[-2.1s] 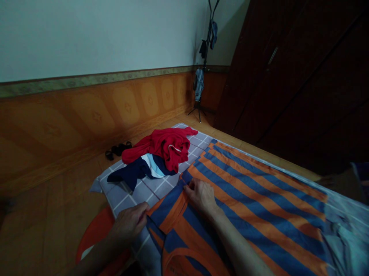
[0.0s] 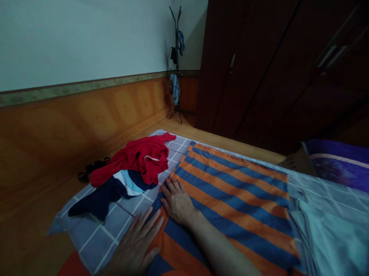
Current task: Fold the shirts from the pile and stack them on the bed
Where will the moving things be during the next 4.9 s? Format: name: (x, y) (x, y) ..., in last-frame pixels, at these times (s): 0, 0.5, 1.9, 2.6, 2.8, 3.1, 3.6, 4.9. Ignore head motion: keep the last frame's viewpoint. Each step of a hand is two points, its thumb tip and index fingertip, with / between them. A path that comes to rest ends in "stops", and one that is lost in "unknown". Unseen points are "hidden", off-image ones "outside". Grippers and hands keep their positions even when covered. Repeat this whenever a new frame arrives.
orange and blue striped shirt: (228, 207) (213, 220) (212, 211) (218, 206) (218, 205) (221, 211) (222, 209) (212, 207)
left hand: (155, 242)/(164, 220) (184, 240)/(197, 228) outside (308, 273)/(303, 236) (316, 273)/(315, 245) outside outside outside
right hand: (161, 200)/(161, 185) (233, 218)/(234, 192) outside outside outside outside outside outside

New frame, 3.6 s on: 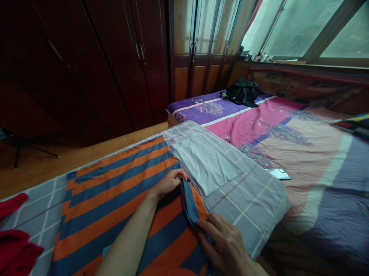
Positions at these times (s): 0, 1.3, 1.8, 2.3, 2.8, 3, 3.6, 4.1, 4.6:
orange and blue striped shirt: (130, 205) (128, 210) (129, 210) (129, 210) (129, 209) (130, 208) (134, 218) (137, 224) (137, 225)
left hand: (184, 182)/(186, 181) (188, 192)/(194, 184) (190, 186)/(192, 185) (192, 188)/(192, 191) (196, 187)/(195, 189) (201, 198)/(198, 194) outside/(171, 263) outside outside
right hand: (204, 231)/(197, 225) (225, 223)/(220, 219) (223, 222)/(222, 224) (226, 229)/(221, 231) (221, 232)/(212, 226) (217, 237)/(208, 235) (218, 256)/(201, 252) (208, 230)/(204, 238) (214, 249)/(202, 250)

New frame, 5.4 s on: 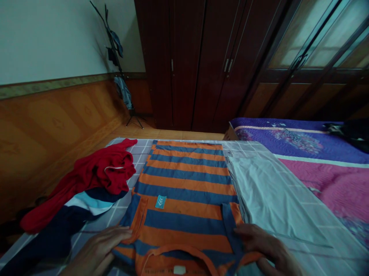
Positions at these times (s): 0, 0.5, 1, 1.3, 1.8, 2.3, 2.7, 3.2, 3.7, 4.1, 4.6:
orange and blue striped shirt: (186, 195) (186, 191) (187, 186) (186, 172) (188, 167) stops

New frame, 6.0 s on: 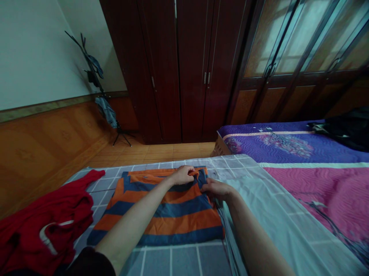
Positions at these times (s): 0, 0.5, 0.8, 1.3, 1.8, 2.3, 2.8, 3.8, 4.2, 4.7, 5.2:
left hand: (193, 179)/(194, 179) (177, 173)/(178, 173) (181, 180)/(183, 177) (184, 173)/(182, 171) (151, 176)/(147, 176) (145, 171)/(148, 169) (123, 198)/(120, 185) (112, 199)/(112, 201) (134, 187)/(137, 184) (148, 193)/(146, 179) (161, 198)/(162, 182)
right hand: (200, 193)/(201, 195) (196, 173)/(195, 168) (189, 186)/(189, 185) (189, 184)/(191, 176) (184, 188)/(185, 178) (186, 187)/(187, 176) (188, 185)/(189, 175) stops

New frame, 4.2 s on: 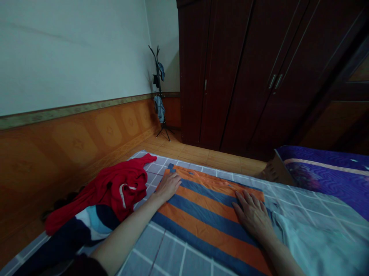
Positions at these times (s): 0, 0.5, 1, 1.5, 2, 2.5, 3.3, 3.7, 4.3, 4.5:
left hand: (180, 182)/(182, 180) (191, 193)/(190, 178) (206, 204)/(207, 189) (206, 208)/(205, 189) (174, 204)/(175, 187) (174, 210)/(176, 191) stops
right hand: (236, 204)/(238, 193) (236, 204)/(240, 192) (235, 203)/(240, 191) (235, 203)/(240, 191) (230, 204)/(236, 190) (224, 195)/(230, 183) (204, 220)/(212, 202) (205, 202)/(213, 190) (188, 194)/(194, 184) (189, 188)/(196, 179)

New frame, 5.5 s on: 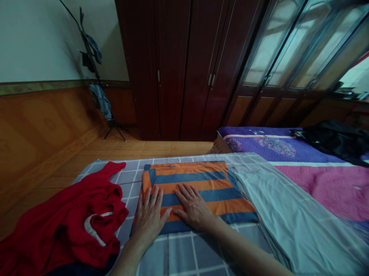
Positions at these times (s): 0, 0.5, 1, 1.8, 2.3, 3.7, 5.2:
orange and blue striped shirt: (190, 192) (190, 192) (190, 192) (186, 193) (187, 204) (187, 206) (168, 198)
left hand: (169, 208)/(163, 190) (169, 209)/(162, 190) (168, 209)/(162, 191) (133, 241)/(150, 220) (123, 246)/(137, 239) (170, 214)/(167, 196) (143, 194)/(140, 187)
right hand: (179, 205)/(180, 186) (204, 185)/(207, 174) (182, 231)/(182, 203) (254, 225)/(240, 218) (267, 238)/(251, 235) (244, 208)/(243, 209) (140, 224)/(133, 214)

